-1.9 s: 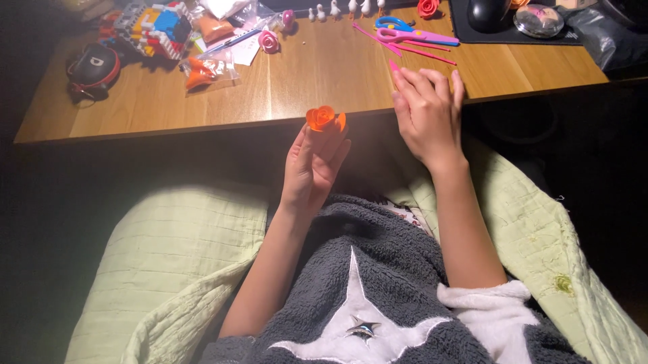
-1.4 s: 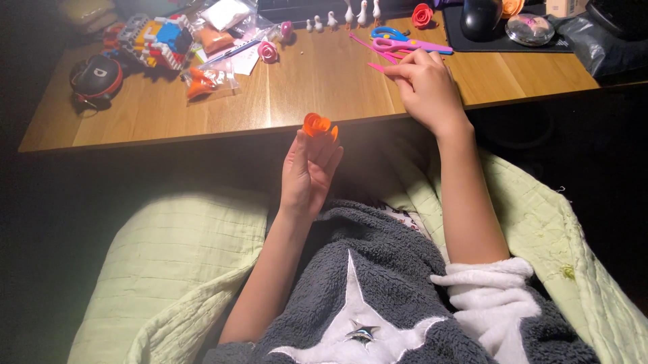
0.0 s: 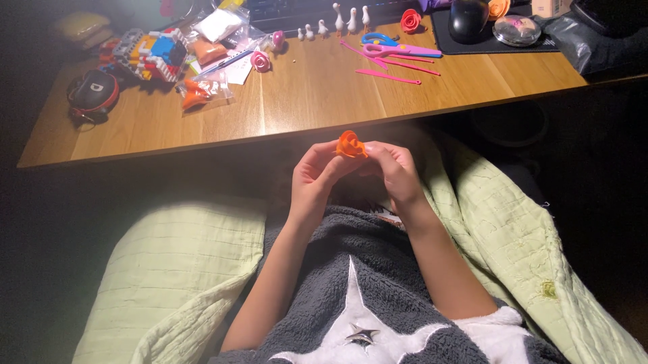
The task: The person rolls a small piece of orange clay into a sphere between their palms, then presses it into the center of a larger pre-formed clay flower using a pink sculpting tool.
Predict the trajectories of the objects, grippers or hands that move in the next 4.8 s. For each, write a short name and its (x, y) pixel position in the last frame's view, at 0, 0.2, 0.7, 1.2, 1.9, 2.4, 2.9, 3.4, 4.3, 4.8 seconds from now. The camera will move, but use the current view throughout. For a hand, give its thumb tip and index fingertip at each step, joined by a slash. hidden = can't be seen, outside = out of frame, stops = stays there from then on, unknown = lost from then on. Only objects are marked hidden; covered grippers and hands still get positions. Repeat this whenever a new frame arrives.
orange clay rose: (348, 145) (352, 147) (335, 139) (320, 128) (324, 129) (329, 132) (330, 133) (329, 134) (325, 136) (331, 140)
small orange clay petal: (361, 151) (363, 151) (376, 144) (359, 149) (358, 150) (356, 155) (357, 154) (361, 150) stops
left hand: (347, 158)/(348, 139) (349, 160)/(348, 139) (323, 149)/(336, 138) (316, 144)/(320, 127) (317, 145)/(334, 134) (330, 148)/(330, 128) (328, 150)/(326, 131) (333, 150)/(337, 134) (314, 147)/(341, 148) (332, 155)/(338, 139)
right hand: (367, 144)/(352, 151) (369, 144)/(357, 146) (380, 136)/(369, 141) (364, 144)/(354, 148) (359, 150)/(352, 146) (351, 156)/(346, 149) (354, 155)/(345, 148) (363, 150)/(351, 144) (362, 146)/(354, 140) (362, 150)/(357, 136)

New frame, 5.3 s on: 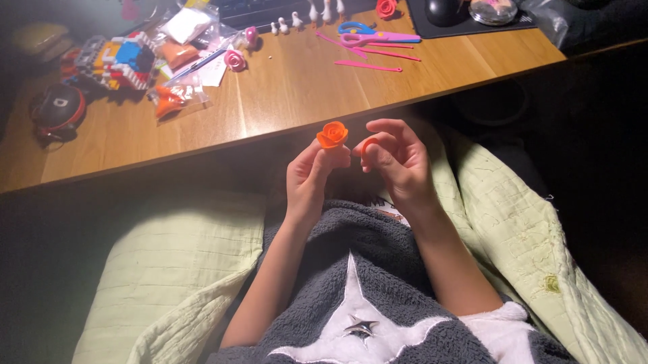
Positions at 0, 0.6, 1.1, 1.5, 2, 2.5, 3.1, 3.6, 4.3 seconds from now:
orange clay rose: (332, 134) (349, 131) (350, 132) (354, 133) (352, 134) (352, 134) (354, 134) (351, 136) (346, 133)
small orange clay petal: (369, 147) (375, 142) (385, 140) (375, 147) (384, 150) (393, 153) (387, 156) (388, 157) (368, 161)
left hand: (325, 149)/(346, 150) (339, 145)/(364, 135) (348, 147)/(353, 127) (351, 149)/(359, 130) (346, 149)/(360, 136) (342, 148)/(361, 134) (343, 147)/(361, 135) (340, 148)/(361, 136) (331, 146)/(360, 141)
right hand: (369, 148)/(369, 125) (377, 140)/(381, 130) (386, 140)/(391, 130) (386, 149)/(372, 136) (378, 153)/(366, 135) (376, 154)/(366, 140) (368, 161)/(362, 149) (372, 162)/(367, 149) (364, 165)/(371, 135)

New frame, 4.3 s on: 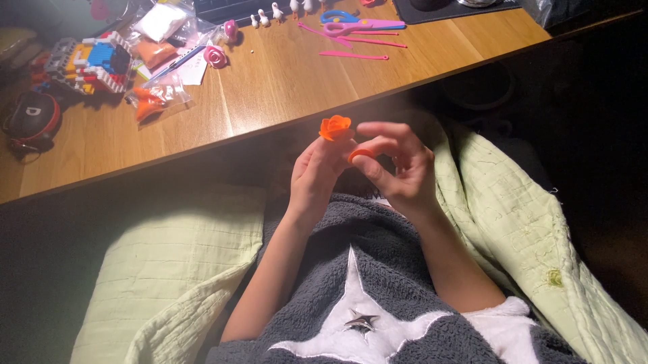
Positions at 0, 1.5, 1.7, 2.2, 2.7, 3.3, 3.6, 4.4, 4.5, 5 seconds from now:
orange clay rose: (335, 127) (336, 124) (344, 127) (350, 130) (353, 130) (355, 132) (356, 134) (361, 143) (361, 145) (368, 143)
small orange clay petal: (359, 155) (359, 150) (362, 144) (363, 143) (366, 141) (366, 142) (366, 144) (365, 151) (363, 152) hidden
left hand: (320, 142)/(349, 134) (329, 139)/(358, 131) (337, 142)/(363, 140) (344, 144)/(364, 163) (345, 145)/(365, 164) (346, 147)/(362, 168) (349, 148)/(365, 169) (345, 152)/(377, 161) (346, 153)/(378, 155) (348, 151)/(351, 135)
right hand: (355, 160)/(361, 128) (356, 150)/(359, 142) (363, 147)/(366, 139) (361, 147)/(368, 140) (364, 144)/(371, 139) (363, 146)/(376, 139) (364, 146)/(379, 141) (354, 158)/(358, 147) (353, 161)/(356, 150) (352, 160)/(363, 145)

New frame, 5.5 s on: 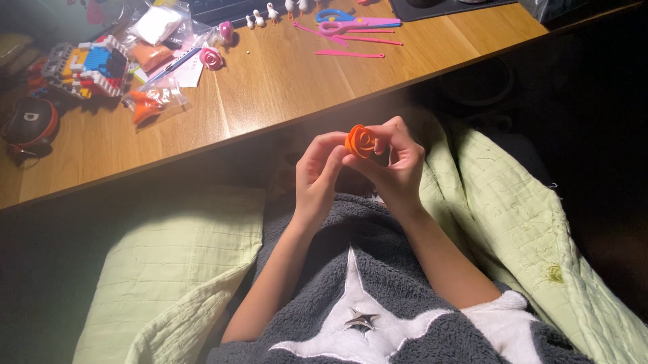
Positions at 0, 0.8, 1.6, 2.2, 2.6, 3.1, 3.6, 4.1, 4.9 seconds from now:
orange clay rose: (361, 142) (362, 147) (356, 158) (359, 156) (361, 153) (360, 152) (356, 158) stops
left hand: (340, 146)/(350, 134) (341, 150)/(355, 140) (337, 154)/(352, 147) (340, 158)/(354, 145) (349, 161)/(356, 144) (341, 155)/(355, 144) (334, 151)/(354, 147) (338, 151)/(354, 147) (337, 150)/(357, 154)
right hand: (343, 157)/(359, 135) (342, 165)/(356, 136) (343, 169)/(352, 144) (348, 168)/(354, 144) (349, 169)/(356, 145) (348, 167)/(355, 144) (349, 168)/(352, 143) (348, 170)/(349, 147) (351, 173)/(351, 151)

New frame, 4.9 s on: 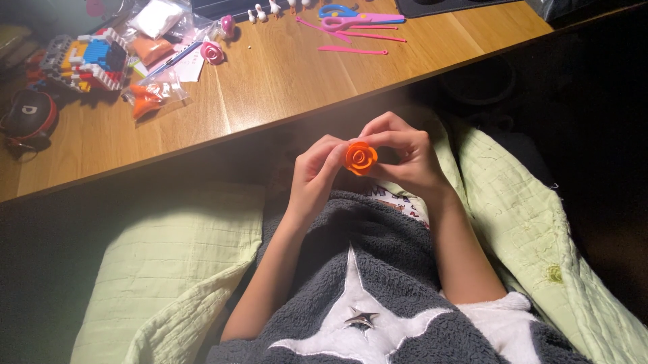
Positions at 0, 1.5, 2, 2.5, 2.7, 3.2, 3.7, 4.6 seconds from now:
orange clay rose: (359, 158) (361, 155) (352, 155) (350, 158) (345, 158) (334, 148) (329, 137) (306, 65)
left hand: (341, 146)/(361, 150) (348, 155)/(370, 157) (334, 153)/(362, 158) (331, 150)/(360, 154) (326, 147)/(358, 150) (317, 149)/(341, 141) (312, 145)/(336, 142) (314, 147)/(328, 145)
right hand: (354, 170)/(355, 147) (356, 169)/(352, 149) (347, 174)/(346, 151) (339, 174)/(341, 146) (333, 173)/(339, 148) (323, 164)/(330, 139) (318, 153)/(326, 132) (309, 73)/(302, 65)

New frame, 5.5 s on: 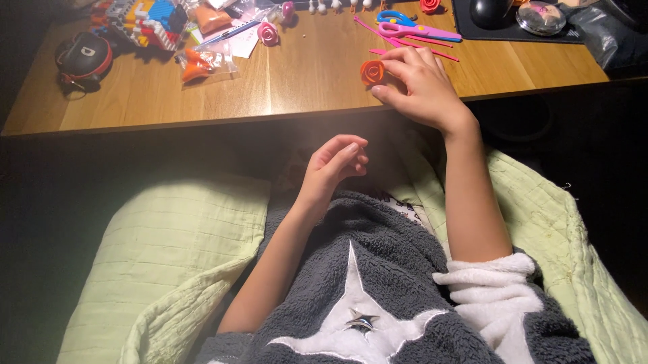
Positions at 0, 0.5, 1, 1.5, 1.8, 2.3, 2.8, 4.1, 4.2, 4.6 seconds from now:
small clear bag of bright orange clay: (205, 64) (205, 64) (205, 64) (205, 64) (219, 70) (266, 64) (362, 155) (376, 164) (379, 166) (378, 153)
left hand: (356, 146)/(367, 145) (354, 145)/(366, 145) (353, 144)/(365, 145) (291, 86)/(289, 78) (224, 74)/(227, 24) (281, 70)/(261, 20) (377, 170)/(370, 120) (388, 184)/(389, 132) (387, 184)/(396, 138) (388, 181)/(390, 129)
right hand: (375, 90)/(373, 75) (368, 86)/(367, 67) (369, 85)/(369, 64) (406, 57)/(399, 48) (409, 71)/(399, 64) (388, 106)/(381, 100) (391, 146)/(381, 139) (387, 175)/(383, 173) (385, 177)/(388, 178) (378, 165)/(382, 162)

